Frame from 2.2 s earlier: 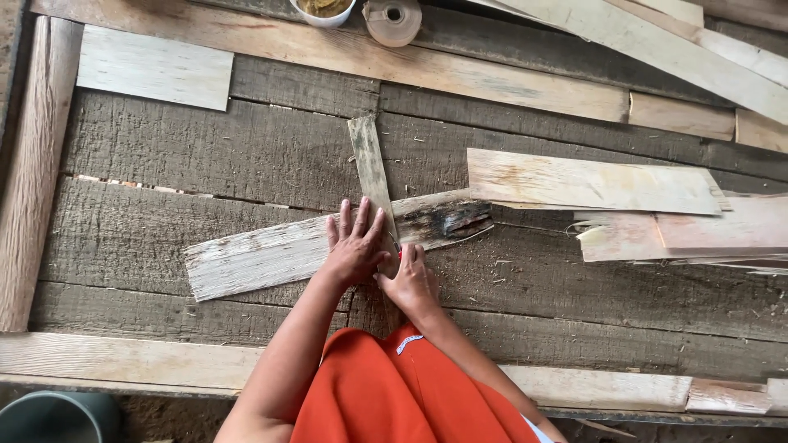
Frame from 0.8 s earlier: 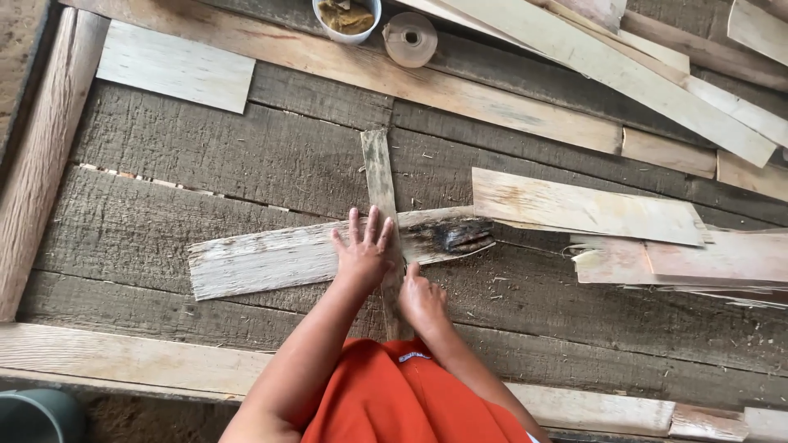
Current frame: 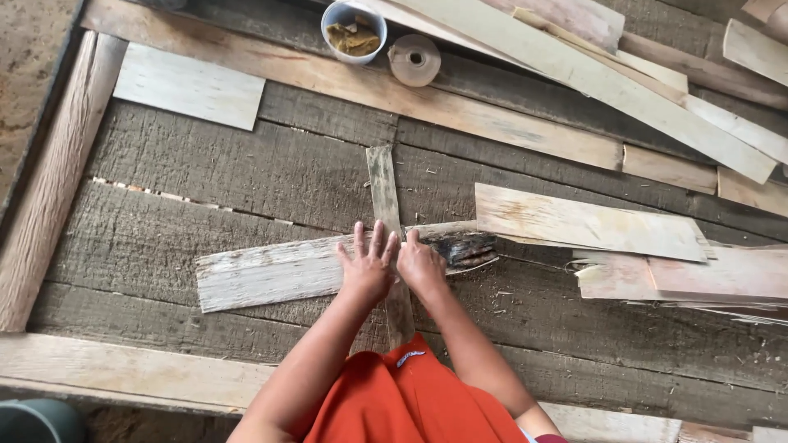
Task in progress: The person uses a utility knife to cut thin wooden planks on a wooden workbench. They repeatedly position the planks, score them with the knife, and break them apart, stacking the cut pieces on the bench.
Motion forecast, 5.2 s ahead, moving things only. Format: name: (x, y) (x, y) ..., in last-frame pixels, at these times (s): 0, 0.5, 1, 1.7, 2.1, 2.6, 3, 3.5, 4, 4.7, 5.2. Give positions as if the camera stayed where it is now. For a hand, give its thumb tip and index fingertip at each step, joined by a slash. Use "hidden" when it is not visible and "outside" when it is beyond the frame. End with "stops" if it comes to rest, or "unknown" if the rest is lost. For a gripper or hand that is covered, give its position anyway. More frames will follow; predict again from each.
narrow wooden straightedge: (390, 247) (390, 246) (391, 245) (390, 247) (390, 244) (390, 246) (393, 249) (391, 247) (393, 249) (419, 249) (433, 256)
red utility knife: (415, 258) (418, 276) (421, 306) (415, 262) (416, 278) (418, 309) (422, 293) (414, 269) (422, 323) (406, 287) (392, 258)
left hand: (395, 282)/(392, 238) (395, 281)/(392, 240) (396, 281)/(393, 237) (397, 293)/(394, 238) (395, 292)/(393, 237) (397, 294)/(394, 237) (397, 294)/(395, 239) (396, 293)/(394, 238) (399, 295)/(395, 238) (376, 280)/(377, 232) (372, 286)/(363, 251)
right hand: (402, 249)/(408, 242) (402, 252)/(409, 247) (411, 291)/(418, 279) (405, 245)/(412, 244) (401, 255)/(406, 253) (410, 300)/(416, 288) (411, 277)/(417, 273) (403, 256)/(408, 249) (414, 313)/(421, 300) (405, 299)/(433, 280) (383, 268)/(381, 234)

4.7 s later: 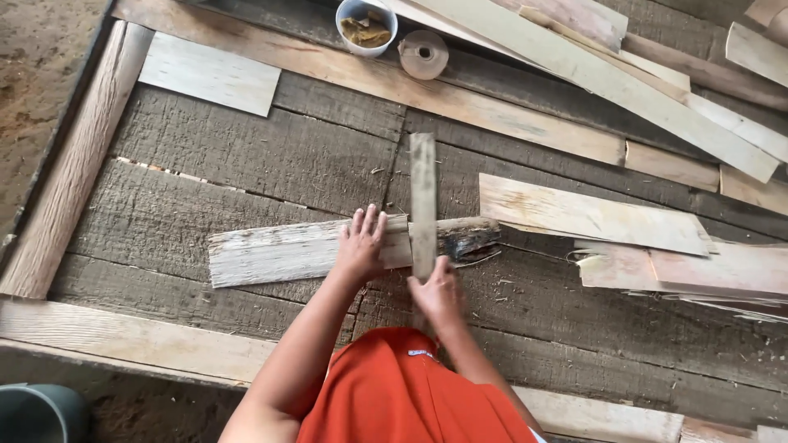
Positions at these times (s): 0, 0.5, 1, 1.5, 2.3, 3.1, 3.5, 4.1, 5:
pale rough-grained veneer plank: (310, 250) (305, 249) (326, 203) (356, 219) (331, 236) (337, 249) stops
narrow wooden straightedge: (424, 234) (437, 241) (437, 241) (437, 241) (442, 224) (404, 226) stops
red utility knife: (409, 270) (397, 240) (427, 253) (427, 264) (450, 264) (427, 272) (427, 276) (444, 284) (451, 264)
left hand: (381, 264)/(383, 217) (377, 269)/(369, 235) (359, 243)/(346, 243) (328, 215)/(336, 211) (362, 248)/(363, 198) (377, 240)/(388, 212) (406, 267)/(400, 225) stops
right hand: (409, 282)/(436, 265) (388, 250)/(387, 217) (408, 245)/(412, 240) (411, 255)/(416, 242) (424, 262)/(455, 237) (395, 271)/(418, 247) (406, 282)/(428, 265) (432, 266)/(441, 264) (446, 249)/(449, 246)

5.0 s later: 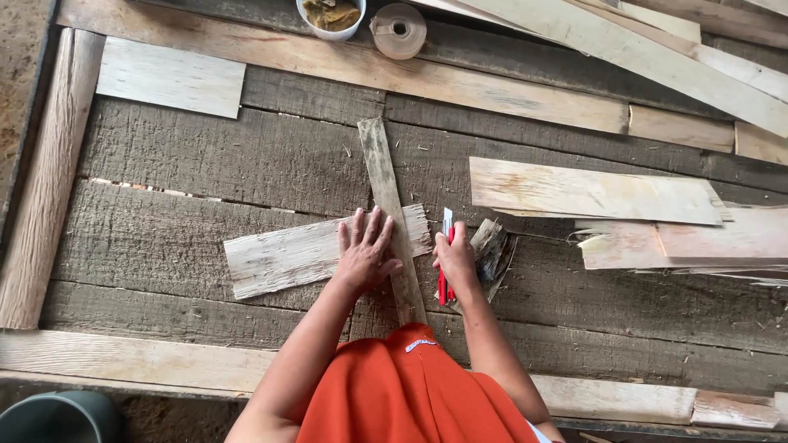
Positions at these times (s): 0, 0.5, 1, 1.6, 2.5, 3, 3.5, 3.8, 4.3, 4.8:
red utility knife: (446, 257) (429, 254) (418, 241) (423, 268) (422, 249) (419, 242) (420, 257) (425, 275) stops
right hand: (440, 242)/(443, 238) (423, 234)/(423, 231) (405, 232)/(412, 227) (411, 255)/(416, 245) (407, 238)/(412, 233) (403, 232)/(408, 228) (406, 245)/(411, 238) (412, 266)/(418, 253) (410, 253)/(417, 246) (411, 252)/(415, 245)

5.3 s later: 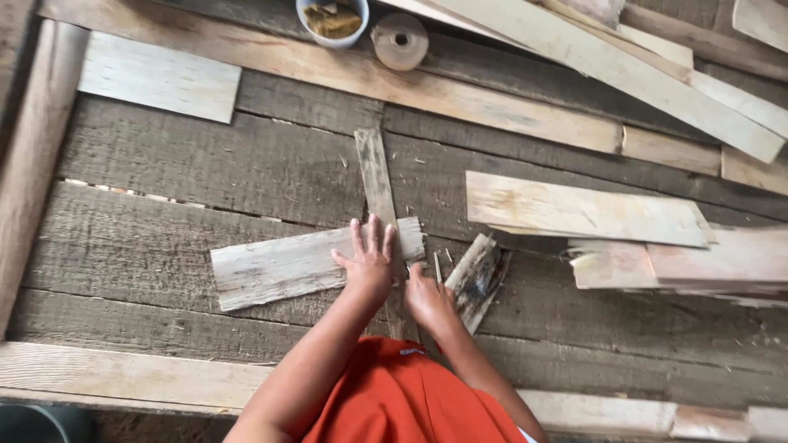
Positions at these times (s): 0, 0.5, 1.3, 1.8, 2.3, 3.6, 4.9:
red utility knife: (422, 298) (414, 254) (420, 286) (418, 263) (413, 252) (423, 299) (426, 302)
left hand: (394, 284)/(389, 231) (391, 284)/(388, 230) (392, 280)/(389, 229) (395, 282)/(390, 229) (384, 267)/(390, 228) (398, 282)/(391, 228) (398, 282)/(392, 228)
right hand: (410, 281)/(418, 269) (397, 239)/(404, 235) (408, 276)/(413, 263) (403, 251)/(409, 247) (400, 242)/(403, 236) (410, 285)/(413, 282) (411, 288)/(417, 283)

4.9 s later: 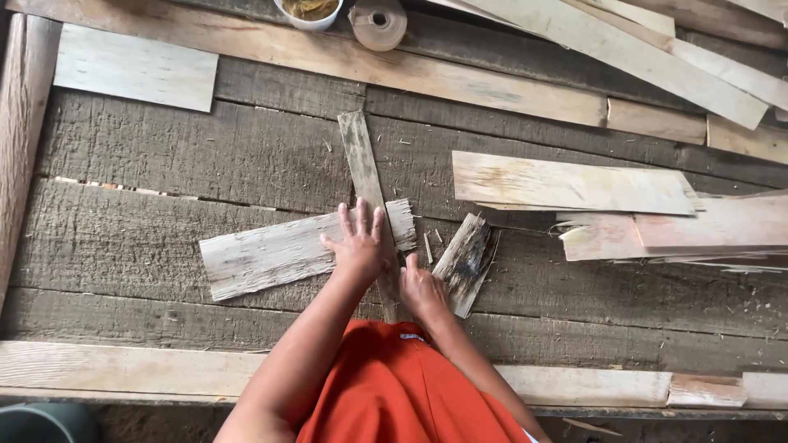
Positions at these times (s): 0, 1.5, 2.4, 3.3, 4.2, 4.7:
pale rough-grained veneer plank: (308, 250) (307, 250) (306, 253) (300, 250) (319, 208) (306, 215)
narrow wooden straightedge: (374, 218) (374, 218) (373, 220) (412, 213) (414, 225) (389, 238)
red utility knife: (416, 285) (417, 288) (414, 286) hidden (435, 314) (443, 279)
left hand: (387, 266)/(379, 213) (386, 266)/(377, 214) (384, 267)/(377, 215) (357, 239)/(342, 214) (317, 229)/(309, 228) (316, 239)/(314, 238)
right hand: (401, 272)/(406, 268) (400, 278)/(406, 272) (402, 276)/(408, 267) (408, 264)/(419, 245) (412, 233)/(416, 225) (393, 276)/(410, 244)

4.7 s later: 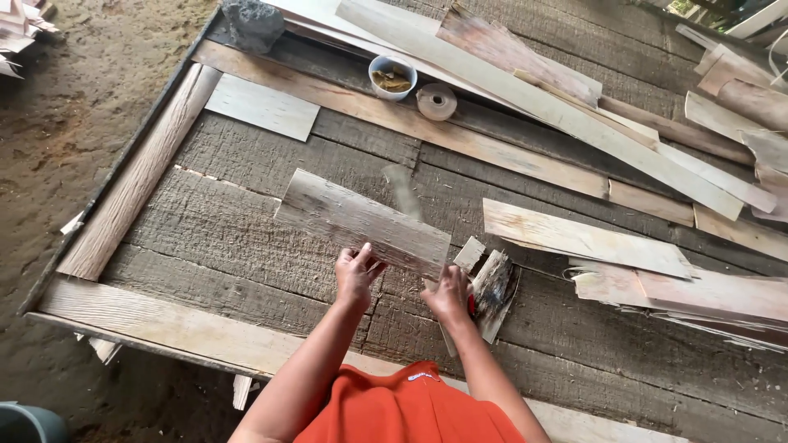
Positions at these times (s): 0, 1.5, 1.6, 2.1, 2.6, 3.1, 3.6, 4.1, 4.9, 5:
pale rough-grained veneer plank: (363, 225) (381, 140) (381, 140) (377, 140) (376, 139) (377, 142) (376, 140) stops
left hand: (368, 245)/(365, 246) (370, 146)/(357, 126) (372, 147)/(355, 125) (370, 146)/(351, 125) (369, 147)/(347, 119) (352, 154)/(321, 128) (350, 152)/(321, 125) (344, 149)/(322, 127) stops
right hand: (426, 291)/(442, 266) (438, 168)/(448, 169) (436, 168)/(446, 172) (430, 167)/(439, 164) (428, 167)/(437, 164) (430, 170)/(438, 166) (427, 168)/(437, 164) (362, 154)/(375, 135) stops

